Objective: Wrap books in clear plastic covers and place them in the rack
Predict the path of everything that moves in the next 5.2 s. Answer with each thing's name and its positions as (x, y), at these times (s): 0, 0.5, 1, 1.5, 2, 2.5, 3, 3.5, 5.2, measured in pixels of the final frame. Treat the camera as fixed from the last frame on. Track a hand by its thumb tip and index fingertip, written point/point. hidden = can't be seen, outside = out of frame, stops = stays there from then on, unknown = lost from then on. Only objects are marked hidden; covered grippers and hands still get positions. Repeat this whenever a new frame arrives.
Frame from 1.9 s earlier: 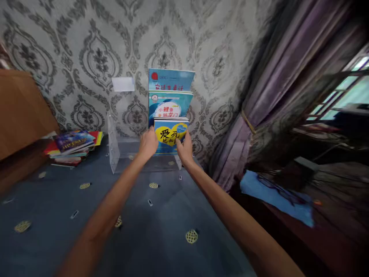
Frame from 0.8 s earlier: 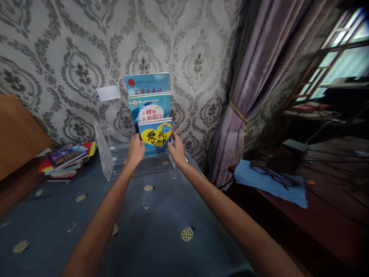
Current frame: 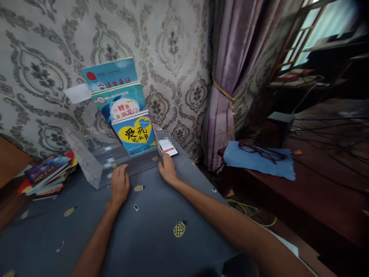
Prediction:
purple illustrated paperback book: (47, 169) (47, 169) (47, 169) (47, 169) (47, 169) (47, 169) (48, 168) (45, 171) (87, 215)
left hand: (126, 173)/(129, 165) (130, 175)/(133, 165) (129, 176)/(132, 166) (129, 179)/(133, 166) (129, 179)/(133, 167) (55, 177)/(46, 171) (53, 179)/(50, 171) (44, 186)/(47, 178) (71, 217)/(69, 222)

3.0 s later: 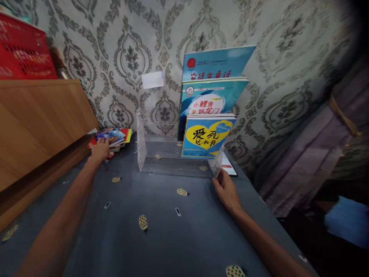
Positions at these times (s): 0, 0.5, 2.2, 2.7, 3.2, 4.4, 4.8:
purple illustrated paperback book: (110, 137) (109, 139) (130, 192) (133, 196) (155, 215) (193, 218) (194, 222)
left hand: (111, 147)/(110, 140) (106, 151)/(108, 145) (120, 188)/(115, 190) (125, 192)/(123, 182) (151, 211)/(147, 197) (177, 185)/(183, 183) (195, 188)/(206, 186)
right hand: (212, 178)/(213, 167) (212, 178)/(212, 166) (211, 179)/(212, 168) (211, 179)/(212, 167) (213, 179)/(218, 166) (212, 189)/(207, 179) (215, 187)/(208, 177)

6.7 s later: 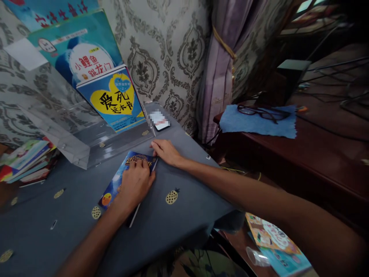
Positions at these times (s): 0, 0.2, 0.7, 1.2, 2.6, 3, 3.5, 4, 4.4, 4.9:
purple illustrated paperback book: (129, 184) (129, 183) (129, 184) (128, 184) (126, 185) (132, 182) (138, 178) (137, 175) stops
left hand: (153, 170)/(147, 167) (152, 167)/(147, 167) (149, 165)/(147, 168) (149, 165)/(146, 168) (153, 170)/(147, 165) (143, 164)/(143, 162) (143, 164)/(140, 162) (155, 197)/(153, 171) (154, 194)/(153, 174) (153, 191)/(150, 186)
right hand: (150, 142)/(149, 150) (151, 142)/(149, 149) (151, 142)/(150, 149) (151, 142)/(150, 149) (149, 156)/(150, 158) (148, 154)/(147, 156) (144, 149)/(139, 148) (145, 151)/(140, 149) (145, 154)/(139, 154) (145, 151)/(146, 159)

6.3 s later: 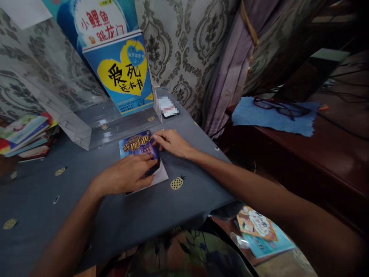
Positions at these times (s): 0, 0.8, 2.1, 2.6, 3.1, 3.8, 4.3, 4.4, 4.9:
left hand: (154, 175)/(156, 171) (153, 181)/(158, 167) (162, 194)/(165, 181) (162, 192)/(163, 182) (156, 189)/(164, 179) (144, 148)/(150, 141) (127, 152)/(130, 143) stops
right hand: (152, 136)/(153, 145) (152, 136)/(154, 145) (149, 145)/(144, 138) (164, 163)/(152, 159) (175, 186)/(161, 178) (174, 186)/(161, 179) (168, 184)/(159, 174) (165, 181)/(157, 171) (144, 156)/(141, 147)

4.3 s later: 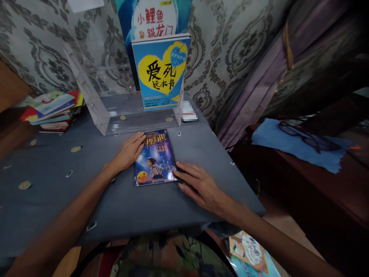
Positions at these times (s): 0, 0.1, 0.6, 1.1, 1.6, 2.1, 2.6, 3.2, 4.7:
left hand: (143, 145)/(146, 137) (143, 145)/(147, 137) (142, 144)/(146, 137) (142, 145)/(145, 137) (142, 144)/(145, 137) (141, 144)/(142, 136) (136, 137)/(136, 130) (141, 139)/(144, 134) (137, 138)/(137, 138)
right hand: (180, 185)/(171, 173) (177, 181)/(170, 170) (160, 153)/(157, 143) (157, 148)/(155, 139) (157, 150)/(156, 140) (155, 155)/(156, 142) (155, 155)/(157, 142) (160, 145)/(170, 125) (148, 143)/(137, 133)

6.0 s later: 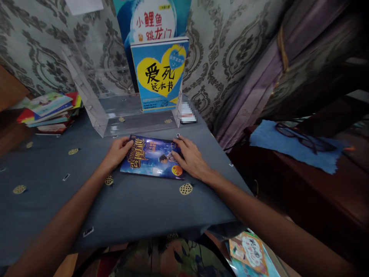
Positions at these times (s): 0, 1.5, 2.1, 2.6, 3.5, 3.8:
purple illustrated paperback book: (153, 157) (155, 158) (158, 158) (157, 158) (159, 167) (159, 167)
left hand: (136, 141)/(136, 144) (169, 154)/(175, 145) (146, 146)/(148, 139) (145, 145)/(149, 139) (156, 141)/(157, 139) (152, 142)/(152, 142)
right hand: (172, 151)/(172, 141) (168, 152)/(170, 140) (172, 150)/(170, 141) (174, 150)/(169, 142) (173, 155)/(167, 155) (169, 153)/(164, 148)

